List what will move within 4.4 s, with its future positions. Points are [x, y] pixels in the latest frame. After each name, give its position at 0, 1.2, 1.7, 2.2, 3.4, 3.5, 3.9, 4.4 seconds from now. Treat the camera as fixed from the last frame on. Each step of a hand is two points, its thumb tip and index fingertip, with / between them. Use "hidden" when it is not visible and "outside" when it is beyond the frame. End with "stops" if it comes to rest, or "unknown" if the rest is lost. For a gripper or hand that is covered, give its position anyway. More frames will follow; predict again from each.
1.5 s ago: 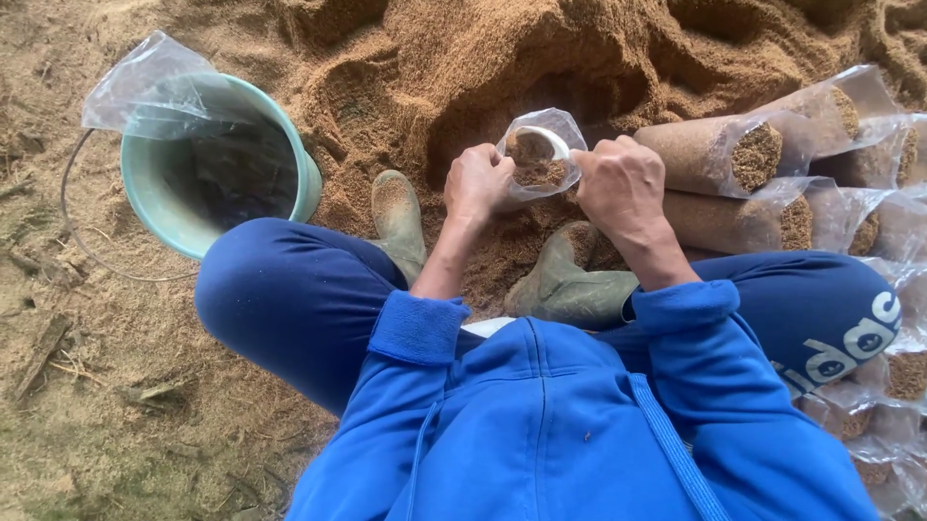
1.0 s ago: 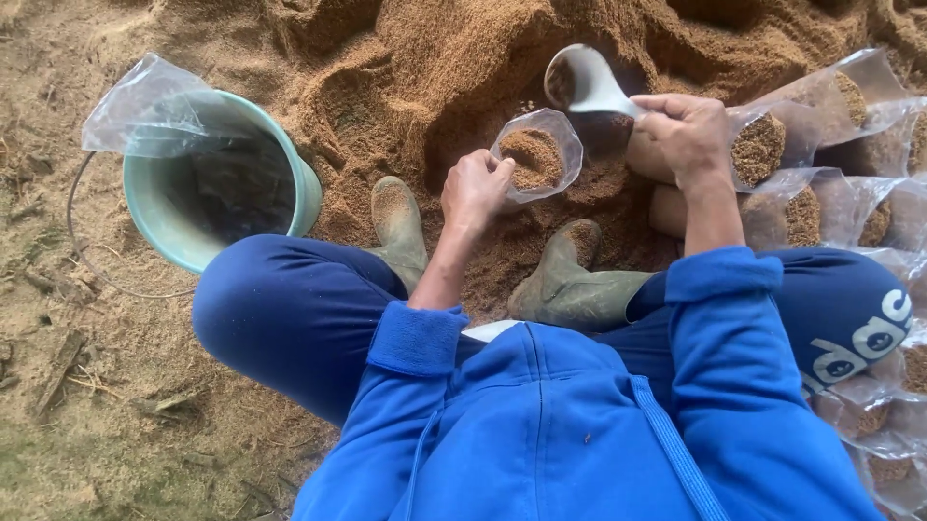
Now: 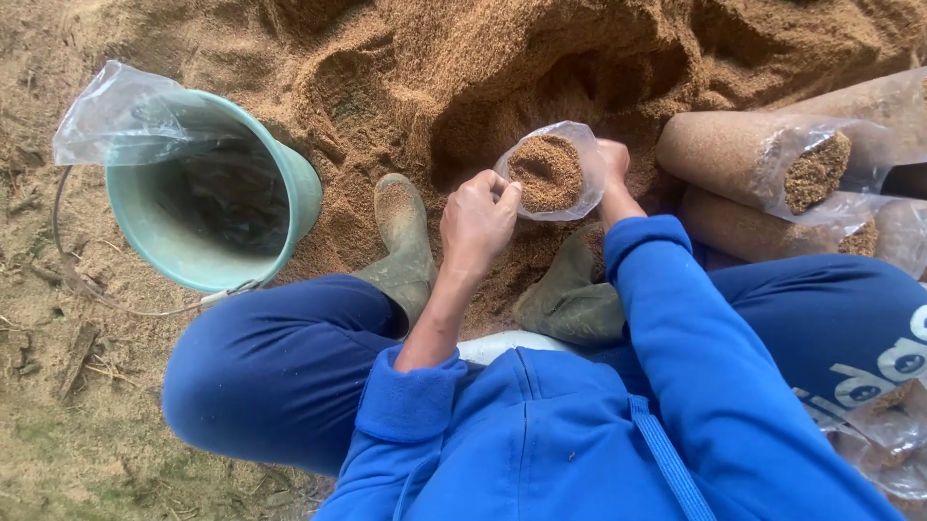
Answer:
white plastic scoop: hidden [635, 94] [580, 162] [548, 207] [569, 182] [564, 190] [535, 208] [564, 172]
left hand: [512, 191]/[514, 202] [519, 201]/[521, 205] [518, 201]/[521, 201] [517, 200]/[520, 200] [513, 192]/[503, 204] [510, 198]/[504, 209] [509, 209]/[508, 213] [510, 215]/[510, 220]
right hand: [584, 151]/[576, 149] [678, 145]/[684, 115] [635, 201]/[615, 188] [599, 231]/[585, 233] [627, 222]/[611, 219] [621, 224]/[604, 227] [578, 230]/[571, 238] [618, 224]/[610, 229]

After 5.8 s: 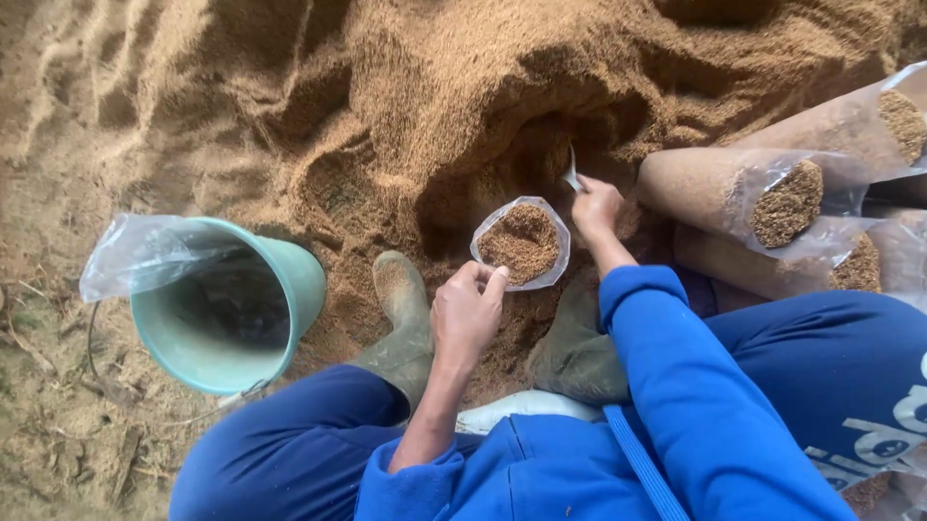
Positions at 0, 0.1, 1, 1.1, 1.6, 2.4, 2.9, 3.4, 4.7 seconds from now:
white plastic scoop: [571, 171] [560, 175] [587, 159] [587, 171] [554, 230] [522, 236] [522, 261] [528, 276] [559, 200]
clear plastic bag of sawdust: [520, 243] [521, 244] [529, 244] [528, 245] [531, 249] [519, 241] [527, 239] [526, 245] [541, 248]
left hand: [501, 274]/[500, 285] [496, 275]/[499, 287] [490, 271]/[493, 271] [489, 271]/[493, 269] [497, 271]/[502, 269] [493, 271]/[501, 270] [492, 267]/[499, 267] [489, 279]/[492, 277] [493, 268]/[494, 266]
right hand: [580, 193]/[575, 175] [564, 189]/[561, 173] [632, 205]/[630, 172] [639, 217]/[636, 183] [630, 271]/[604, 258] [578, 254]/[574, 260] [583, 279]/[581, 286] [603, 281]/[579, 281] [568, 215]/[559, 201]

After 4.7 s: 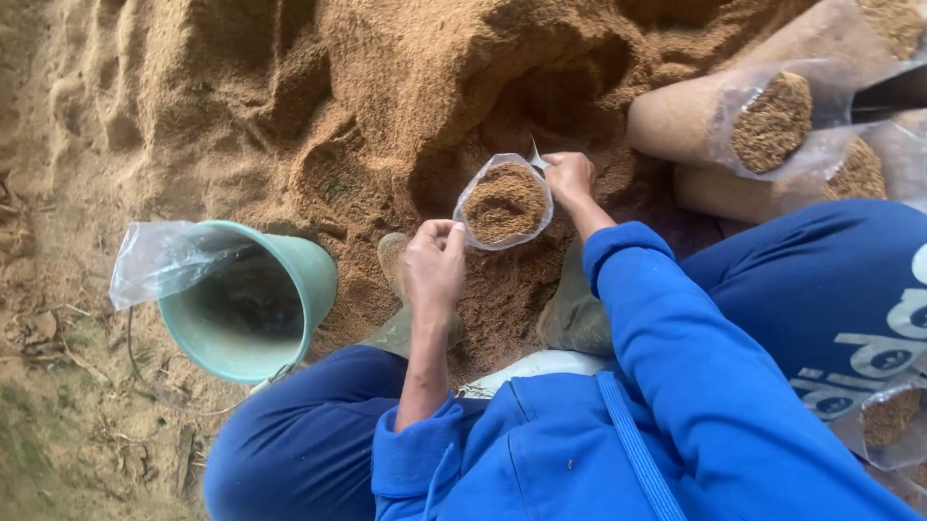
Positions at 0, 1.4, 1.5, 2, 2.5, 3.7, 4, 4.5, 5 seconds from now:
white plastic scoop: [537, 158] [516, 182] [505, 187] [491, 221] [497, 196] [539, 120] [581, 114] [564, 115] [542, 146]
left hand: [458, 231]/[462, 228] [464, 225]/[470, 227] [463, 224]/[469, 225] [469, 228]/[474, 227] [463, 235]/[469, 236] [463, 242]/[470, 249] [460, 240]/[466, 248] [469, 230]/[475, 235] [458, 227]/[464, 234]
right hand: [549, 171]/[538, 159] [587, 197]/[572, 197] [577, 210]/[554, 208] [544, 230]/[526, 228] [554, 209]/[545, 208] [610, 146]/[595, 118] [603, 138]/[595, 123] [572, 139]/[567, 123] [551, 158]/[550, 139]

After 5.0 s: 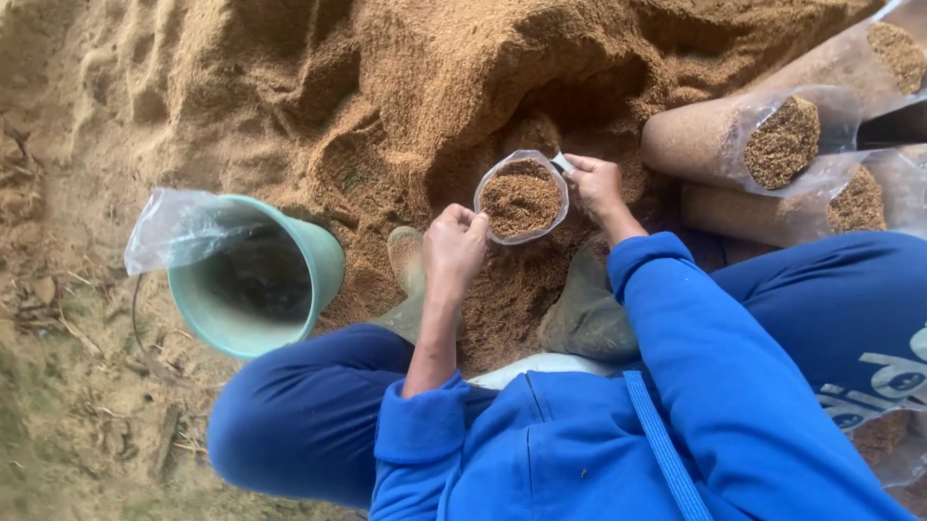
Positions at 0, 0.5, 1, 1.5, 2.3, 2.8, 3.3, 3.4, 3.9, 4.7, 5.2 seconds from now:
white plastic scoop: [559, 161] [556, 121] [517, 195] [509, 223] [515, 210] [538, 173] [525, 150] [522, 161] [540, 158] [533, 163] [536, 149]
clear plastic bag of sawdust: [521, 198] [513, 206] [509, 207] [507, 206] [513, 216] [516, 228] [516, 223] [516, 227] [522, 225] [522, 230] [523, 232]
left hand: [477, 222]/[482, 230] [481, 233]/[484, 236] [479, 231]/[485, 228] [480, 231]/[485, 227] [479, 242]/[484, 235] [483, 241]/[476, 249] [467, 228]/[472, 236] [472, 229]/[471, 242] [472, 230]/[472, 240] [477, 224]/[475, 231] [479, 237]/[478, 246]
right hand: [567, 173]/[566, 155] [603, 159]/[601, 134] [579, 223]/[565, 218] [566, 242]/[558, 244] [572, 233]/[570, 233] [578, 228]/[591, 225] [557, 210]/[571, 212] [557, 218]/[570, 218] [573, 219]/[583, 220] [562, 223]/[572, 228] [565, 212]/[577, 221]

